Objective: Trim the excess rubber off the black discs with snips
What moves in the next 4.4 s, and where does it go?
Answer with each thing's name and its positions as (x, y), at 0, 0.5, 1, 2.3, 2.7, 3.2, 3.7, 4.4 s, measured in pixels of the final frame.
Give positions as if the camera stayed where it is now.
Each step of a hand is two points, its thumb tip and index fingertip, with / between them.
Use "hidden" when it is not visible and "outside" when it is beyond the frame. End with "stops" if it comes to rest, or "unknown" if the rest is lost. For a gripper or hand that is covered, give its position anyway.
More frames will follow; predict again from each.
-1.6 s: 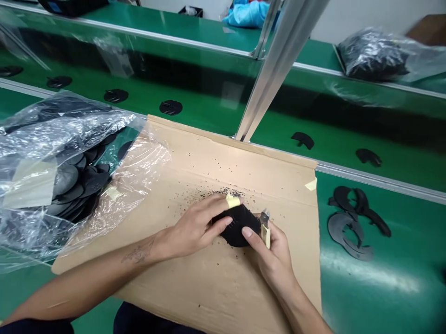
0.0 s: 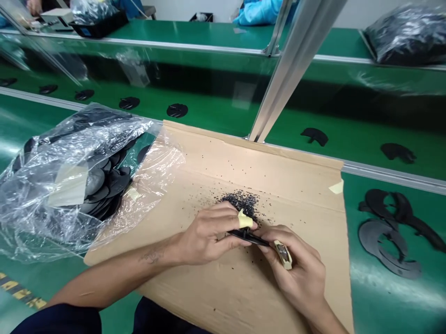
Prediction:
snips with yellow taped handles: (283, 254) (290, 248) (269, 239) (260, 268) (283, 237) (271, 241) (271, 240) (270, 231)
black oval disc: (242, 234) (238, 225) (241, 230) (248, 234) (245, 228) (248, 236) (249, 236) (244, 234)
left hand: (253, 240)/(264, 229) (253, 236)/(253, 221) (249, 235)/(258, 227) (237, 224)/(250, 225) (229, 221)/(255, 222) (236, 229)/(261, 228) (237, 232)/(261, 230) (245, 238)/(262, 229)
right hand: (261, 239)/(260, 238) (265, 233)/(263, 232) (265, 235)/(257, 222) (267, 247)/(257, 247) (283, 231)/(273, 225) (274, 229)/(265, 223) (276, 227)/(266, 222) (284, 226)/(268, 220)

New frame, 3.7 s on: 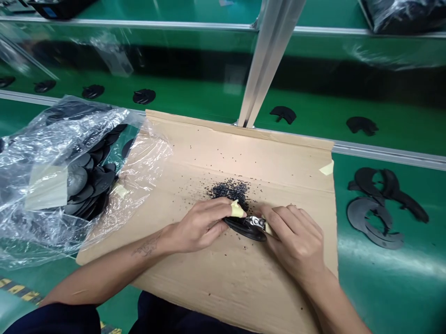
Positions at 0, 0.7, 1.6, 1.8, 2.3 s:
snips with yellow taped handles: (261, 225) (260, 216) (277, 225) (272, 221) (254, 226)
black oval disc: (237, 223) (232, 220) (222, 189) (203, 107) (208, 105)
black notched curved piece: (249, 233) (244, 225) (238, 193) (212, 108) (211, 106)
left hand: (227, 219)/(249, 216) (234, 224)/(250, 214) (224, 179)/(230, 179) (209, 106)/(207, 108) (250, 136)/(237, 138)
right hand: (266, 212)/(255, 208) (274, 210)/(258, 206) (267, 217)/(264, 210) (264, 216)/(266, 209) (263, 227)/(253, 214)

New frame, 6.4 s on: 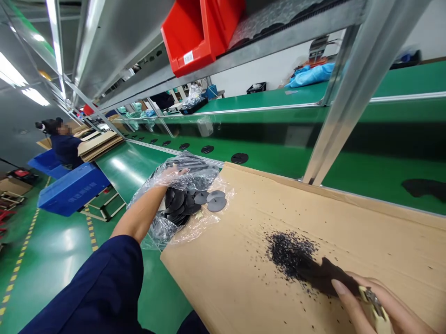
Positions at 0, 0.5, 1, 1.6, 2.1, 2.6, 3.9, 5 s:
snips with yellow taped handles: hidden hidden hidden (376, 319) (373, 317) (368, 313) (355, 333) (349, 326)
black notched curved piece: hidden hidden hidden (325, 283) (321, 285) (320, 298) (315, 297) (310, 289)
black oval disc: hidden hidden hidden (221, 219) (223, 244) (296, 271) (288, 281) (287, 273)

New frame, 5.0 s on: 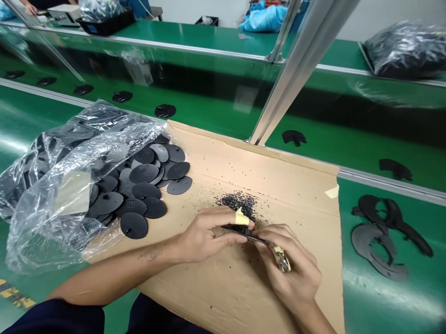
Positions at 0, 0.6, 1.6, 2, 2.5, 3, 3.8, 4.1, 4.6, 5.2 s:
snips with yellow taped handles: (281, 258) (277, 269) (266, 243) (262, 242) (269, 237) (278, 235) (290, 237) (285, 235) (261, 236) (260, 239)
black notched curved piece: (255, 238) (238, 264) (246, 240) (246, 243) (245, 241) (242, 224) (243, 229) (246, 235) (247, 246) (248, 248)
black oval disc: (237, 229) (220, 257) (234, 235) (234, 237) (231, 236) (231, 222) (232, 220) (234, 225) (237, 235) (237, 237)
left hand: (250, 240)/(256, 226) (249, 252)/(245, 252) (248, 246)/(253, 234) (245, 245)/(254, 234) (244, 241)/(253, 234) (241, 224)/(244, 214) (233, 219)/(245, 214) (232, 222)/(247, 219) (234, 226)/(252, 225) (237, 229)/(252, 231)
right hand: (258, 241)/(257, 237) (252, 253)/(251, 256) (263, 235)/(255, 228) (265, 234)/(255, 223) (271, 229)/(260, 222) (264, 232)/(268, 216) (269, 232)/(275, 218) (273, 233)/(277, 216) (267, 237)/(260, 219) (272, 235)/(259, 219)

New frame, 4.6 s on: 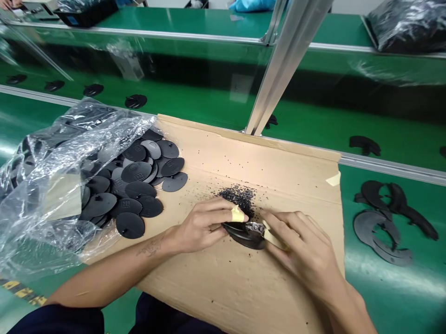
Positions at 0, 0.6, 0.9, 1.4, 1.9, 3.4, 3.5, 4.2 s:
snips with yellow taped handles: (261, 229) (259, 232) (268, 223) (291, 215) (275, 225) (272, 232) (271, 228) (301, 234)
black notched curved piece: (247, 239) (248, 242) (247, 229) (246, 211) (214, 95) (188, 107) stops
black oval disc: (237, 229) (236, 232) (234, 224) (234, 204) (208, 92) (187, 107) stops
black notched curved piece: (272, 121) (272, 121) (272, 121) (272, 121) (272, 121) hidden (253, 111) (257, 204)
left hand: (232, 220)/(250, 219) (235, 224)/(250, 224) (239, 227)/(248, 214) (236, 196)/(234, 198) (218, 89)/(214, 88) unknown
right hand: (266, 229)/(259, 211) (272, 228)/(257, 212) (272, 224)/(267, 210) (286, 217)/(283, 199) (287, 226)/(278, 209) (284, 231)/(275, 214) (286, 230)/(274, 213) (274, 223)/(271, 216)

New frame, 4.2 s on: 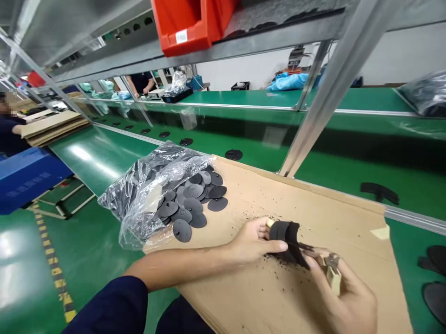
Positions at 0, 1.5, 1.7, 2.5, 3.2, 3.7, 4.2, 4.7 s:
snips with yellow taped handles: (333, 272) hidden hidden (338, 264) (320, 265) (320, 268) (318, 266) (318, 270)
black notched curved piece: (289, 239) hidden hidden (307, 254) (296, 262) (298, 267) stops
black oval disc: hidden (217, 185) (224, 192) (272, 234) (267, 236) (277, 249) stops
left hand: (289, 246)/(283, 235) (224, 190)/(226, 183) unknown

